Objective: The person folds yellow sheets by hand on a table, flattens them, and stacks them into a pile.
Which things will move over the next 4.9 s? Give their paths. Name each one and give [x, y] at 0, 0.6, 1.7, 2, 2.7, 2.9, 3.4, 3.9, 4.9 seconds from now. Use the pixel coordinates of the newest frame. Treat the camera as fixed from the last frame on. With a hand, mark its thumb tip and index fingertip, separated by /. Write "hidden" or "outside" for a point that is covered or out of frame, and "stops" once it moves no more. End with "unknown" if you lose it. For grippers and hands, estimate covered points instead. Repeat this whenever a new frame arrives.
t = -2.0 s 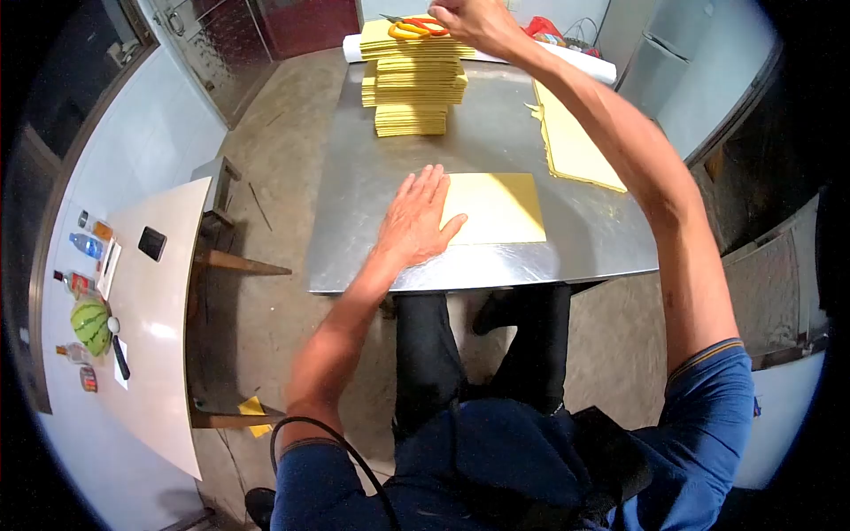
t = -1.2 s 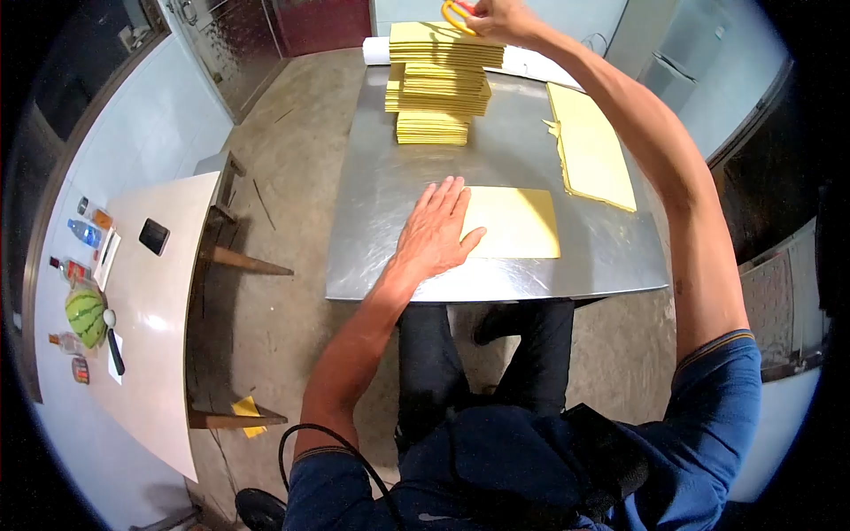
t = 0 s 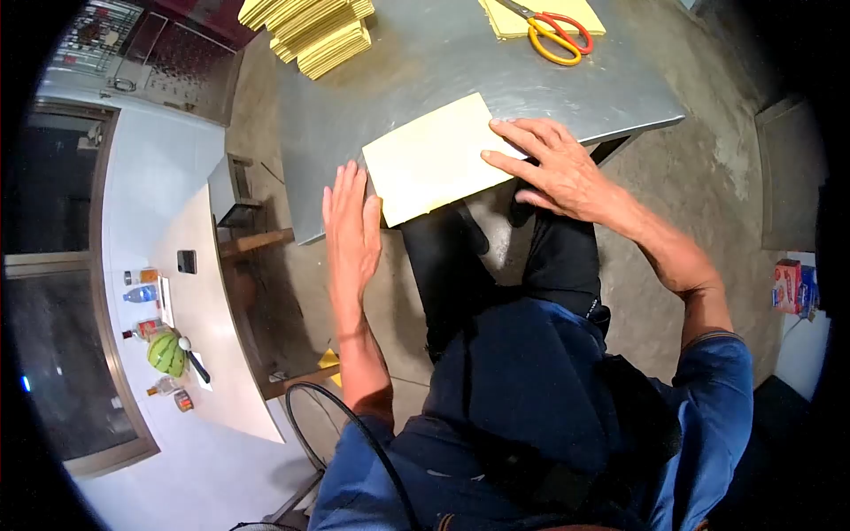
folded yellow paper: [436, 158] [430, 215] outside outside outside outside outside outside outside
left hand: [372, 197]/[362, 169] [377, 249]/[389, 231] outside outside outside outside outside/[237, 0] outside [471, 119]/[483, 132]
right hand: [524, 192]/[492, 153] [513, 215]/[492, 205] [407, 96]/[400, 95] [406, 95]/[400, 95] [406, 97]/[399, 96] [404, 95]/[399, 95] [403, 96]/[400, 96] [405, 98]/[400, 96] [408, 101]/[401, 95]

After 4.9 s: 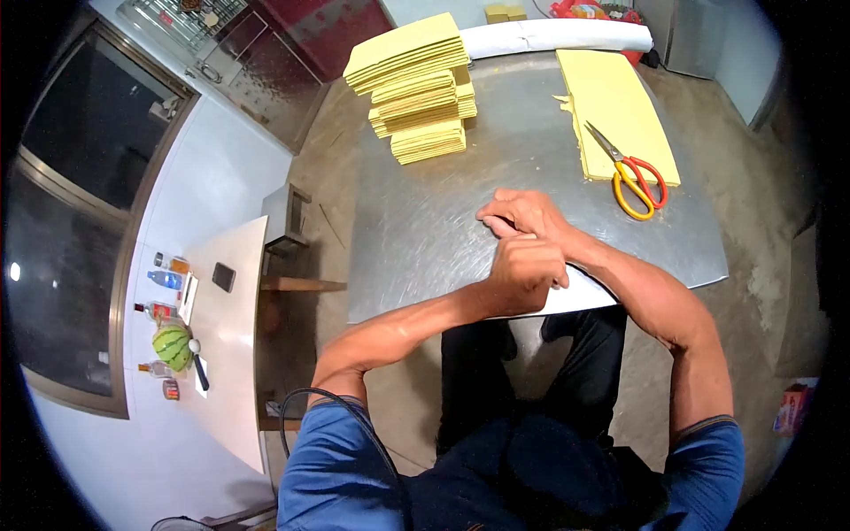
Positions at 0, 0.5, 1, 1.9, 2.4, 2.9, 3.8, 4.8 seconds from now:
red and yellow scissors: [627, 169] [627, 169] [627, 169] [618, 161] [621, 167] [543, 49] [404, 45] [404, 45]
left hand: [545, 267]/[553, 282] [533, 258]/[543, 271] [531, 253]/[542, 265] [504, 202]/[527, 187] [506, 202]/[526, 190] [510, 204]/[528, 194] [509, 206]/[528, 196] [525, 183]/[538, 177]
right hand: [491, 224]/[485, 216] [491, 221]/[486, 219] [492, 226]/[489, 218] [617, 161]/[617, 146] [628, 188]/[638, 174] [536, 56]/[557, 52] [481, 70]/[486, 60] [627, 166]/[627, 159]

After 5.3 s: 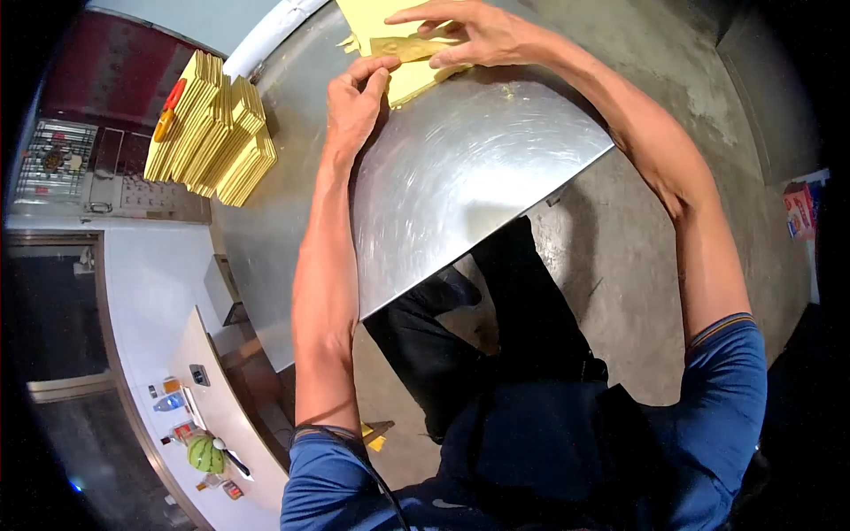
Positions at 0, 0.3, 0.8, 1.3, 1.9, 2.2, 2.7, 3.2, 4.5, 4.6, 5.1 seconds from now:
large yellow paper sheet: [394, 29] [394, 31] [391, 33] [390, 31] [391, 29] [389, 29] [391, 29] [391, 28] outside outside [388, 44]
left hand: [384, 74]/[396, 66] [382, 66]/[393, 57] [381, 67]/[393, 63] [380, 64]/[395, 64] [390, 70]/[394, 67] [384, 63]/[389, 63] [385, 64]/[391, 65] [381, 63]/[388, 67] [401, 112]/[395, 86] [399, 110]/[392, 87] [359, 215]/[309, 174]
right hand: [433, 63]/[394, 25] [447, 79]/[419, 56] [443, 76]/[422, 56] [442, 70]/[429, 57] [441, 53]/[451, 52] [441, 77]/[417, 45] [445, 77]/[416, 48] [436, 53]/[441, 46] outside/[455, 7] outside [462, 106]/[422, 90]

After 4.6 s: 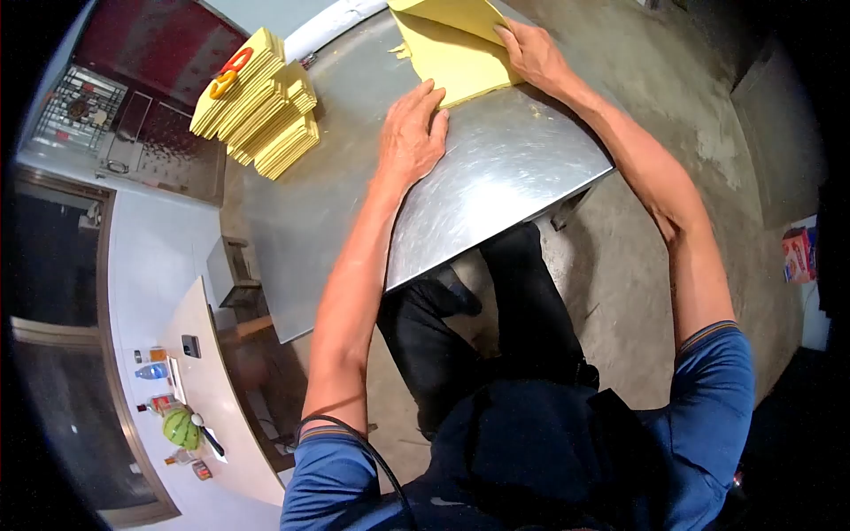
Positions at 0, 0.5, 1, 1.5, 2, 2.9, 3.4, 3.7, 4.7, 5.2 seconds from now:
large yellow paper sheet: [452, 13] [447, 56] [368, 226] [380, 230] [380, 238] [357, 206] stops
left hand: [443, 114]/[438, 94] [398, 194]/[361, 151] [362, 312]/[364, 292] [375, 308]/[354, 271] [365, 306]/[363, 292] [343, 255]/[333, 239] stops
right hand: [496, 29]/[493, 24] [498, 116]/[468, 98] [455, 304]/[409, 281] [498, 248]/[453, 217] [472, 277]/[445, 250] [416, 201]/[406, 158] [413, 194]/[408, 166] [410, 195]/[407, 167] [412, 193]/[406, 161] [419, 288]/[389, 257]

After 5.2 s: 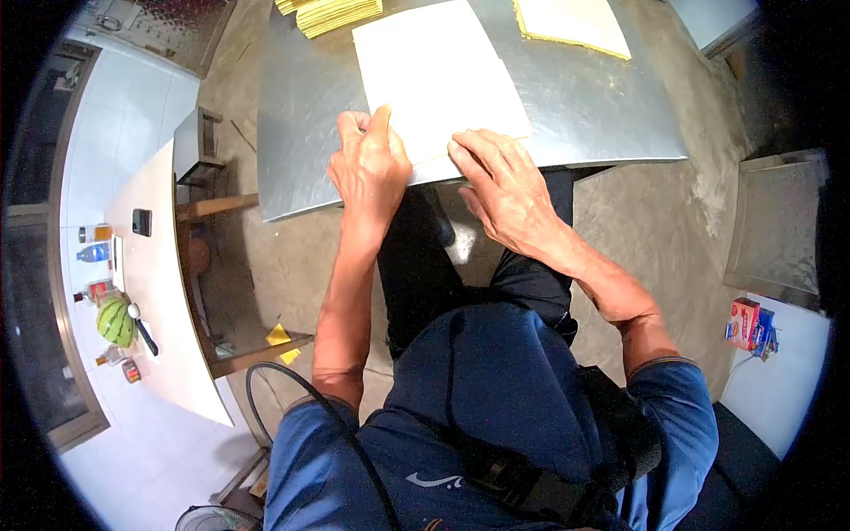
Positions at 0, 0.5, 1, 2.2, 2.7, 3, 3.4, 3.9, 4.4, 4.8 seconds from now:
large yellow paper sheet: [436, 82] [443, 82] [440, 91] [436, 108] [455, 143] [450, 133] [447, 91] [441, 88] stops
left hand: [385, 130]/[385, 109] [430, 159]/[431, 120] [448, 200]/[446, 151] [402, 191]/[403, 146] [394, 206]/[407, 171] [389, 167]/[393, 131] [388, 109]/[365, 75] [385, 101]/[371, 92] [384, 102]/[370, 91] [383, 106]/[372, 100]
right hand: [468, 195]/[458, 151] [471, 192]/[464, 154] [520, 176]/[516, 142] [525, 184]/[513, 160] [525, 182]/[517, 152] [526, 165]/[517, 137] [507, 96]/[517, 68] [501, 90]/[513, 65] [497, 92]/[507, 65] [475, 116]/[470, 76]

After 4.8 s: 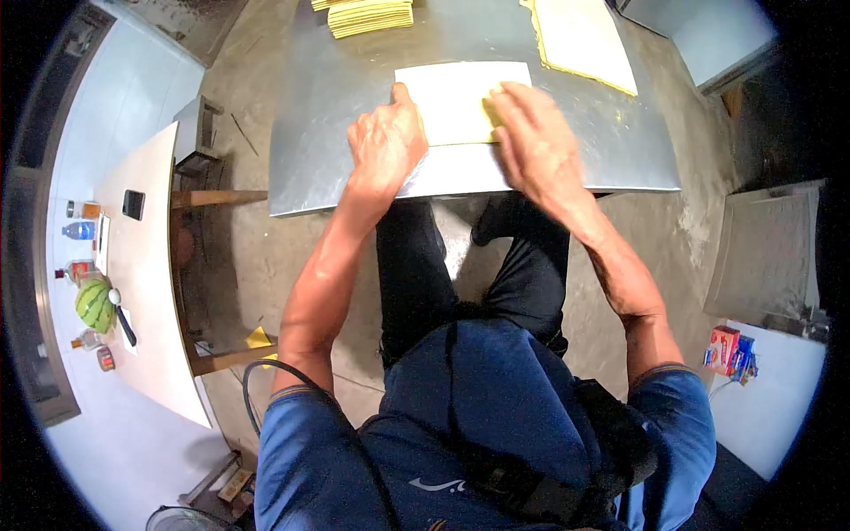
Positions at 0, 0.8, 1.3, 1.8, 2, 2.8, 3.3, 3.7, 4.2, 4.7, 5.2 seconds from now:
left hand: [407, 115]/[396, 107] [485, 185]/[455, 117] [445, 196]/[415, 125] [495, 114]/[475, 72] [477, 113]/[454, 65] [429, 107]/[414, 67] [427, 88]/[421, 53] [410, 89]/[406, 56] [433, 87]/[424, 47] [431, 105]/[424, 67] [423, 109]/[421, 69]
right hand: [498, 135]/[499, 97] [487, 172]/[483, 126] [442, 123]/[448, 79] [484, 111]/[485, 67] [482, 110]/[487, 70] [490, 102]/[500, 65] [497, 105]/[501, 67] [416, 104]/[424, 66] [502, 104]/[503, 69] [498, 108]/[504, 70] [482, 114]/[492, 67]

